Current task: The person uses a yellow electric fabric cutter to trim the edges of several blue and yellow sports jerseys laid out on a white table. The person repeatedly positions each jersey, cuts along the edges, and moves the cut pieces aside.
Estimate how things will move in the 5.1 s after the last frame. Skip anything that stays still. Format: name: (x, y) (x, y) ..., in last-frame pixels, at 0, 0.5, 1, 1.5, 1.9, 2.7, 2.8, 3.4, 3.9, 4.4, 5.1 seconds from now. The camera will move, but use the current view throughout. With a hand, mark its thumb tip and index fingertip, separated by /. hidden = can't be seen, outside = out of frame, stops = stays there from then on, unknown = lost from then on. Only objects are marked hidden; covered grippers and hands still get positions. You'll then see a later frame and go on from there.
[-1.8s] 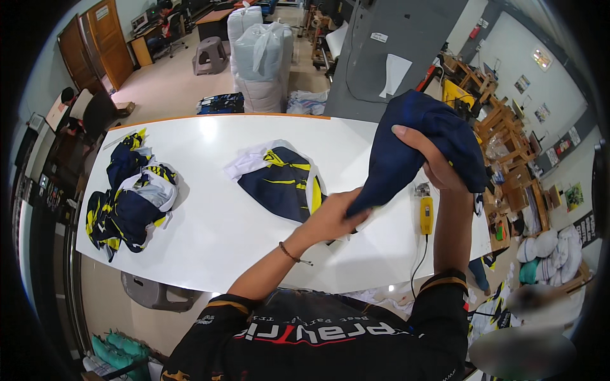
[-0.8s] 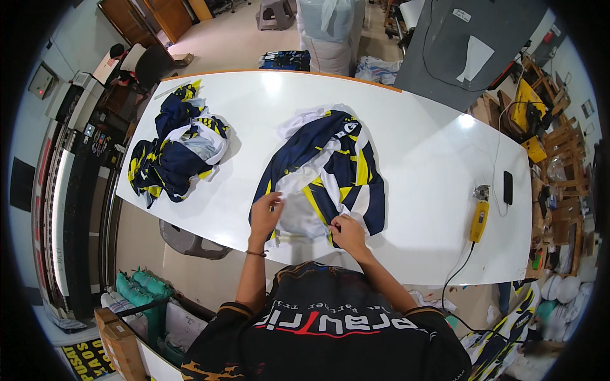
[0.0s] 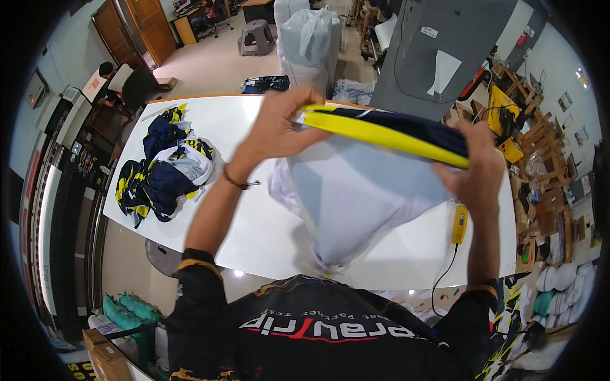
navy and yellow printed jersey fabric sheet: (367, 176) (324, 93) (309, 109) (313, 99) (311, 141) (285, 173) (291, 176) (284, 182) (279, 187) (285, 188) (280, 195)
right hand: (442, 157)/(456, 127) (563, 104)/(571, 95) (539, 121)/(541, 111) (533, 97)/(533, 85) (556, 181)/(560, 174) (392, 252)/(391, 236) (398, 251)/(401, 236) (398, 260)/(406, 248) (392, 266)/(400, 258) (453, 232)/(465, 234) (440, 234)/(442, 238)

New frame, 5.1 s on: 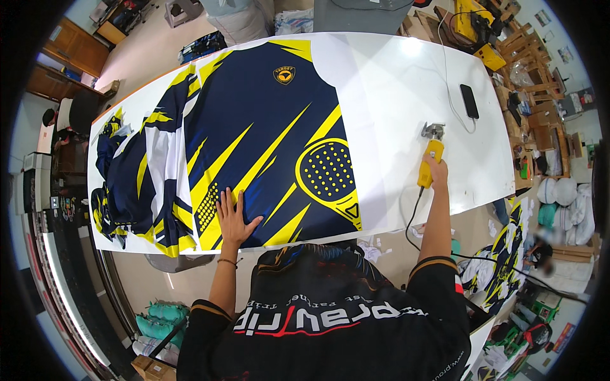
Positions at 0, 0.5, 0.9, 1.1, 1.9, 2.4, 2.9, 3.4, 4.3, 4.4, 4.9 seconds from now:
yellow electric fabric cutter: (432, 156) (380, 243) (366, 268) (359, 273) (348, 268) (341, 249) (320, 202) (305, 137) (323, 80) (323, 88) (339, 181)
left hand: (263, 216)/(240, 190) (256, 219)/(234, 196) (250, 229)/(229, 209) (252, 233)/(232, 213) (253, 234)/(236, 217) (253, 234)/(237, 217) (253, 236)/(237, 219) (256, 238)/(239, 222) (302, 193)/(273, 161) (300, 203)/(273, 168) (281, 242)/(273, 209)
right hand: (424, 158)/(428, 161) (384, 248)/(400, 237) (373, 273)/(387, 262) (369, 279)/(385, 266) (369, 265)/(385, 255) (368, 247)/(385, 238) (366, 216)/(383, 208) (362, 172)/(379, 164) (350, 103)/(364, 96) (354, 115)/(365, 109) (375, 206)/(389, 197)

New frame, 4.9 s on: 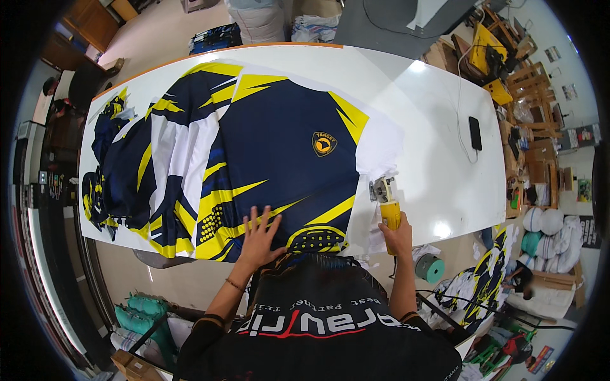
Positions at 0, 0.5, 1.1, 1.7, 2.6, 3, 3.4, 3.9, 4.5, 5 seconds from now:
navy and yellow printed jersey fabric sheet: (248, 167) (246, 165) (245, 166) (245, 166) (245, 166) (245, 166) (243, 163) (232, 171) (230, 176) (221, 177)
yellow electric fabric cutter: (389, 210) (385, 209) (386, 204) (380, 197) (375, 164) (381, 144) (397, 142) (403, 228) (385, 235) (387, 209)
left hand: (286, 251)/(281, 218) (313, 254)/(320, 246) (289, 197)/(278, 175) (290, 199)/(279, 178) (292, 199)/(281, 179) (293, 200)/(282, 179) (294, 214)/(282, 184) (261, 239)/(254, 210) (323, 243)/(322, 216) (294, 200)/(280, 178)
right hand: (381, 225)/(394, 217) (381, 227)/(395, 216) (383, 221)/(395, 206) (377, 215)/(390, 202) (364, 178)/(383, 175) (370, 152)/(389, 152) (384, 146)/(395, 148) (391, 238)/(401, 234) (380, 251)/(394, 238) (385, 227)/(398, 215)

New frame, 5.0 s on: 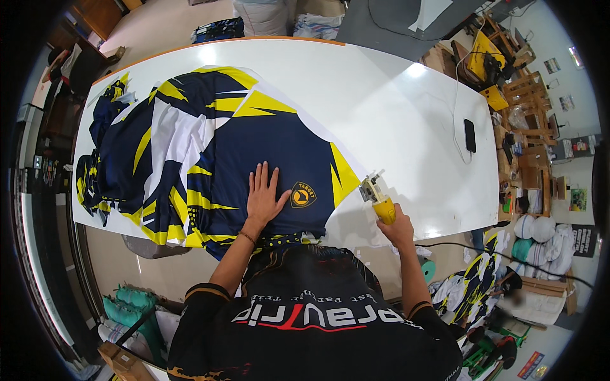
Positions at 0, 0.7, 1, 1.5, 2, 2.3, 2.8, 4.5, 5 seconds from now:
navy and yellow printed jersey fabric sheet: (227, 162) (227, 162) (227, 162) (227, 162) (227, 162) (227, 162) (227, 162) (220, 155) (208, 164)
yellow electric fabric cutter: (381, 204) (371, 178) (359, 162) (338, 135) (306, 106) (292, 96) (268, 84) (443, 169) (445, 173)
right hand: (379, 222)/(392, 211) (376, 204)/(387, 191) (369, 191)/(380, 177) (358, 167)/(367, 150) (337, 140)/(344, 120) (329, 130)/(334, 108) (308, 115)/(310, 92) (435, 175)/(443, 180) (337, 217)/(339, 207)

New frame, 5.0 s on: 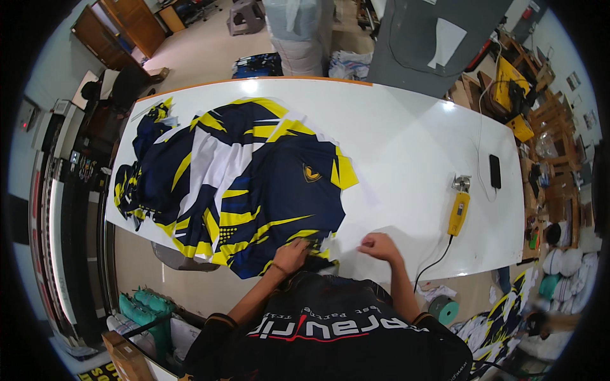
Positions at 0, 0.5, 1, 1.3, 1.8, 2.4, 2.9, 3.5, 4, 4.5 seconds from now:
navy and yellow printed jersey fabric sheet: (243, 190) (267, 184) (286, 203) (309, 136) (306, 130) (313, 151) (312, 161) (319, 178) (322, 180) (318, 182)
yellow electric fabric cutter: (458, 209) (458, 209) (458, 209) (458, 209) (458, 209) (458, 209) (458, 209) (458, 209) (462, 206) (455, 229)
left hand: (307, 254)/(308, 242) (325, 249)/(335, 246) (158, 190)/(165, 176) (153, 119)/(160, 112) (120, 184)/(128, 171) (202, 232)/(202, 232) (260, 225)/(232, 208) (270, 263)/(235, 239) (286, 244)/(269, 212) (285, 260)/(257, 226)
right hand: (359, 251)/(363, 241) (372, 235)/(369, 221) (449, 184)/(436, 176) (440, 105)/(427, 99) (492, 129)/(486, 121) (452, 188)/(461, 187) (381, 218)/(402, 201) (393, 241)/(412, 223) (456, 201)/(461, 209) (451, 227)/(452, 228)

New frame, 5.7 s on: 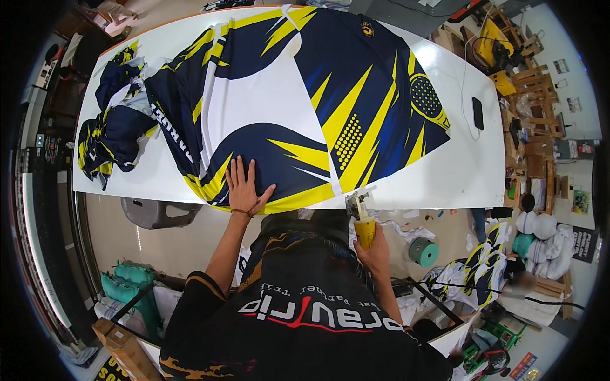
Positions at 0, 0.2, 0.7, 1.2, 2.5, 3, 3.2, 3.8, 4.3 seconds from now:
navy and yellow printed jersey fabric sheet: (300, 110) (300, 110) (300, 110) (300, 110) (300, 110) (300, 110) (300, 110) (299, 107) (303, 97)
yellow electric fabric cutter: (363, 225) (363, 222) (360, 217) (358, 207) (336, 129) (321, 87) (315, 74) (332, 88) (373, 126)
left hand: (272, 186)/(251, 159) (272, 185)/(253, 160) (272, 185)/(254, 162) (272, 186)/(256, 163) (273, 189)/(260, 171) (274, 190)/(262, 173) (276, 190)/(263, 174) (272, 181)/(269, 177) (252, 122)/(229, 102)
right hand: (356, 242)/(376, 220) (357, 239)/(375, 217) (357, 233)/(373, 210) (357, 225)/(372, 201) (337, 149)/(353, 125) (322, 107)/(337, 87) (317, 93)/(332, 74) (332, 106)/(338, 100) (365, 139)/(373, 131)

